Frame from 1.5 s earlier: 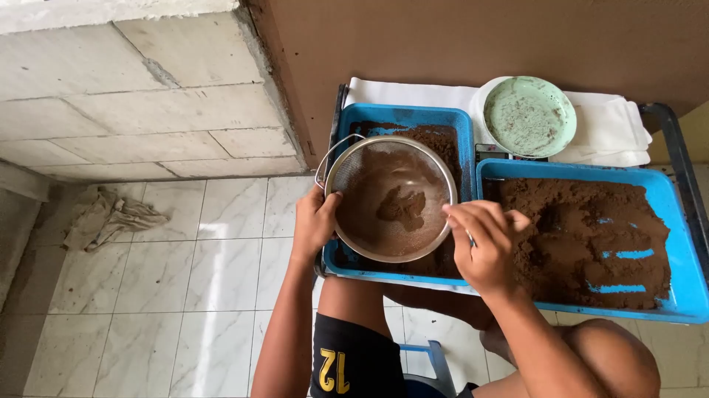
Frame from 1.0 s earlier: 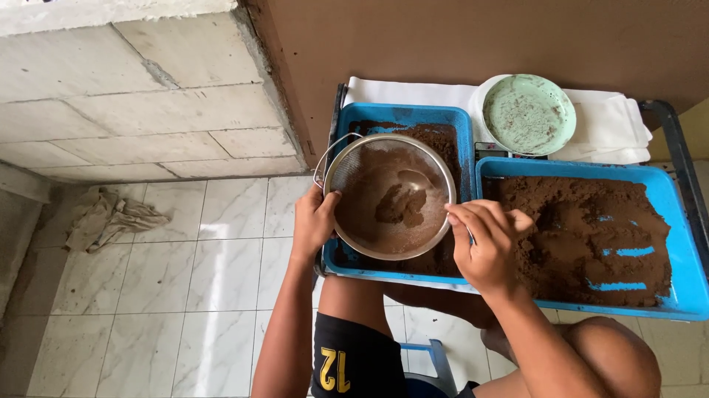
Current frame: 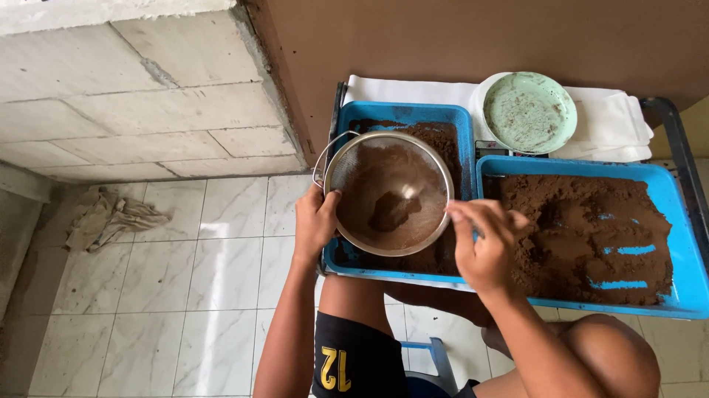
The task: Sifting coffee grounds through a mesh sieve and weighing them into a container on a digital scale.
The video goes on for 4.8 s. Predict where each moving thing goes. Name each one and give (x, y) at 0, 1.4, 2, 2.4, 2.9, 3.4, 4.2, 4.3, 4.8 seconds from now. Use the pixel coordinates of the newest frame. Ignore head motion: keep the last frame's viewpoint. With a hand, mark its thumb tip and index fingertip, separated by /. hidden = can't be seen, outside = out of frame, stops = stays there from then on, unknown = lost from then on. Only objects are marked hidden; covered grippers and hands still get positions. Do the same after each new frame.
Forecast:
metal spoon: (441, 203) (441, 188) (428, 205) (431, 200) (426, 212) (430, 208) (412, 213) (407, 228) (416, 225)
right hand: (458, 211)/(449, 209) (462, 193)/(450, 194) (444, 206)/(434, 206) (457, 203)/(445, 203) (439, 217)/(434, 217) (444, 214)/(435, 215) (430, 232)/(422, 232) (424, 245)/(418, 243) (429, 246)/(424, 243)

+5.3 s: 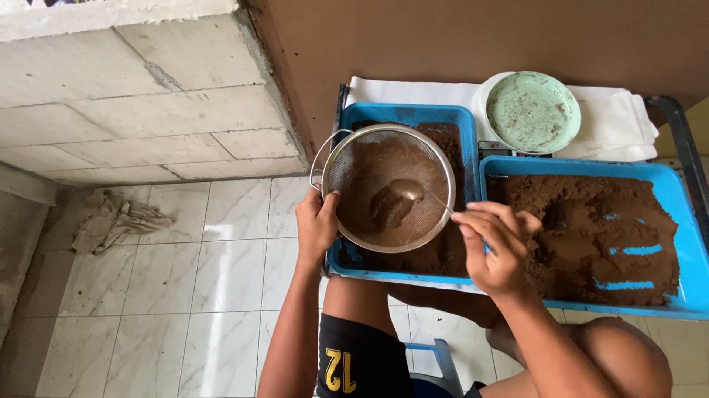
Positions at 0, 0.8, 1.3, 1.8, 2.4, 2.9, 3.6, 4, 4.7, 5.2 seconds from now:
metal spoon: (441, 203) (410, 236) (406, 226) (429, 211) (439, 210) (404, 238) (406, 246) (438, 213) (445, 204) (405, 235)
right hand: (466, 224)/(453, 220) (429, 263)/(422, 257) (422, 250)/(416, 246) (442, 217)/(435, 215) (455, 226)/(450, 221) (420, 266)/(414, 262) (422, 275)/(418, 269) (455, 224)/(448, 224) (454, 223)/(448, 217) (424, 264)/(415, 260)

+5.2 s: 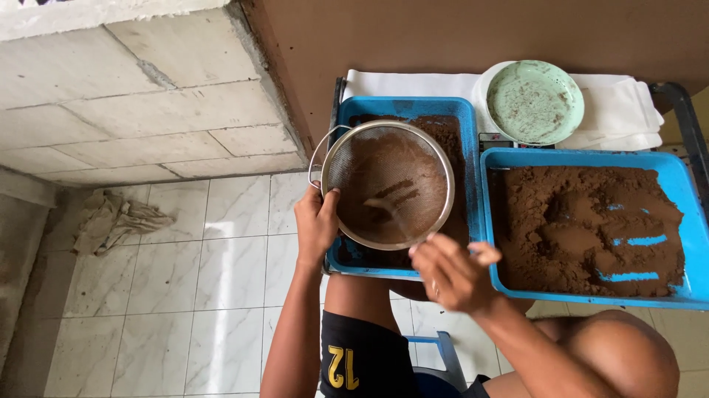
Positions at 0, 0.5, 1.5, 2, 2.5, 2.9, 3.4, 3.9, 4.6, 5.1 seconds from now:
metal spoon: (404, 231) (408, 228) (410, 231) (435, 202) (432, 211) (403, 230) (409, 226) (444, 207) (420, 222) (437, 205)
right hand: (425, 260)/(415, 257) (422, 257)/(414, 252) (426, 248)/(415, 244) (445, 222)/(435, 217) (444, 227)/(439, 224) (417, 254)/(409, 250) (422, 255)/(416, 250) (456, 227)/(451, 224) (436, 237)/(428, 235) (448, 226)/(439, 222)

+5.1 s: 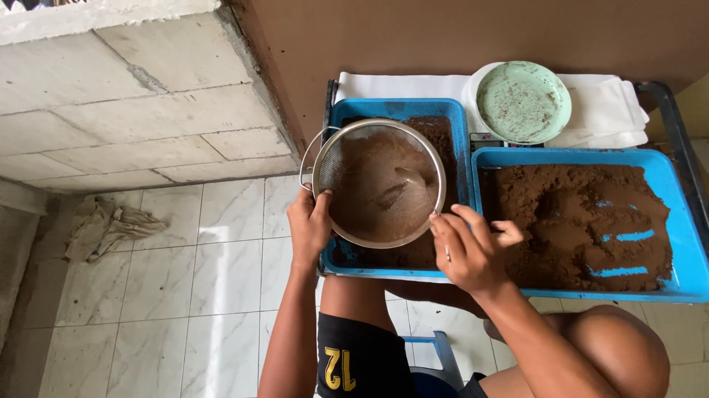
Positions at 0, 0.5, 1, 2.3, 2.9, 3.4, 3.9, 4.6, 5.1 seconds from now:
round metal mesh sieve: (379, 184) (378, 186) (379, 186) (379, 183) (380, 186) (380, 185) (379, 184) (557, 146) (648, 168)
metal spoon: (429, 203) (437, 199) (419, 206) (421, 203) (423, 210) (422, 215) (436, 199) (706, 228) outside
left hand: (322, 194)/(325, 203) (322, 195)/(323, 203) (327, 194)/(326, 204) (325, 194)/(325, 202) (326, 196)/(326, 201) (327, 195)/(325, 202) (327, 197)/(324, 205) (492, 142)/(481, 134) (603, 153)/(595, 154)
right hand: (440, 224)/(432, 220) (448, 216)/(439, 214) (431, 231)/(423, 226) (432, 225)/(426, 220) (440, 223)/(433, 220) (433, 230)/(428, 226) (452, 211)/(443, 210) outside outside

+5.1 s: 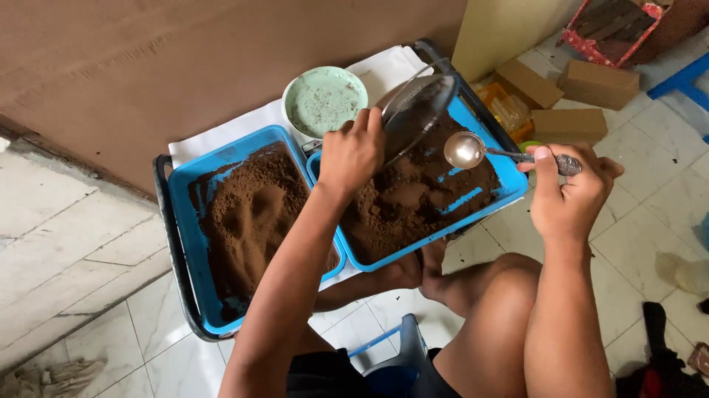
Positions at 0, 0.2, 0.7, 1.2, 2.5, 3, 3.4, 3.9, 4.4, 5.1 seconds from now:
round metal mesh sieve: (412, 119) (411, 119) (398, 121) (405, 137) (117, 186) (196, 177) (266, 123) (199, 143) (145, 161) (145, 160)
metal spoon: (510, 155) (511, 153) (567, 120) (503, 112) (383, 123) (447, 131) (495, 127) (483, 127) (269, 156) (274, 160)
left hand: (376, 123)/(373, 126) (368, 126)/(361, 131) (341, 130)/(336, 125) (356, 139)/(350, 139) (105, 235)/(103, 264) (156, 205)/(163, 221) (217, 141)/(201, 164) (168, 178)/(171, 171) (123, 207)/(131, 212) (123, 206)/(132, 211)
right hand: (546, 150)/(529, 163) (547, 150)/(532, 158) (613, 133)/(598, 131) (542, 106)/(521, 107) (400, 101)/(401, 109) (479, 110)/(467, 118) (542, 113)/(526, 116) (530, 112)/(518, 118) (284, 164)/(273, 164) (288, 167)/(280, 168)

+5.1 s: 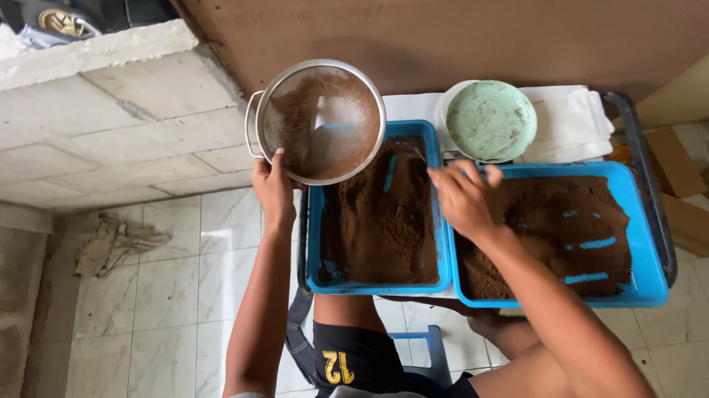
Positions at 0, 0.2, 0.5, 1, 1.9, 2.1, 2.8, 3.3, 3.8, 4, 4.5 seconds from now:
round metal mesh sieve: (320, 123) (334, 118) (463, 142) (590, 183) (603, 206) stops
metal spoon: (428, 168) (401, 185) (417, 241) (488, 264) (613, 224) (520, 213) (417, 231) (435, 209) (427, 240) (432, 242) (434, 231)
left hand: (279, 150)/(281, 156) (288, 138)/(283, 139) (402, 128)/(389, 136) (550, 171)/(535, 165) (438, 150)/(451, 173) (335, 177)/(339, 180) (310, 220)/(295, 205) (328, 212)/(308, 195) (455, 175)/(453, 174) (453, 174)/(449, 175) (462, 168)/(468, 169)
right hand: (438, 180)/(430, 178) (410, 191)/(404, 190) (432, 274)/(417, 261) (505, 303)/(490, 289) (651, 241)/(634, 231) (546, 213)/(535, 212) (420, 251)/(417, 251) (444, 221)/(439, 221) (436, 253)/(427, 252) (440, 253)/(433, 253) (431, 256)/(437, 249)

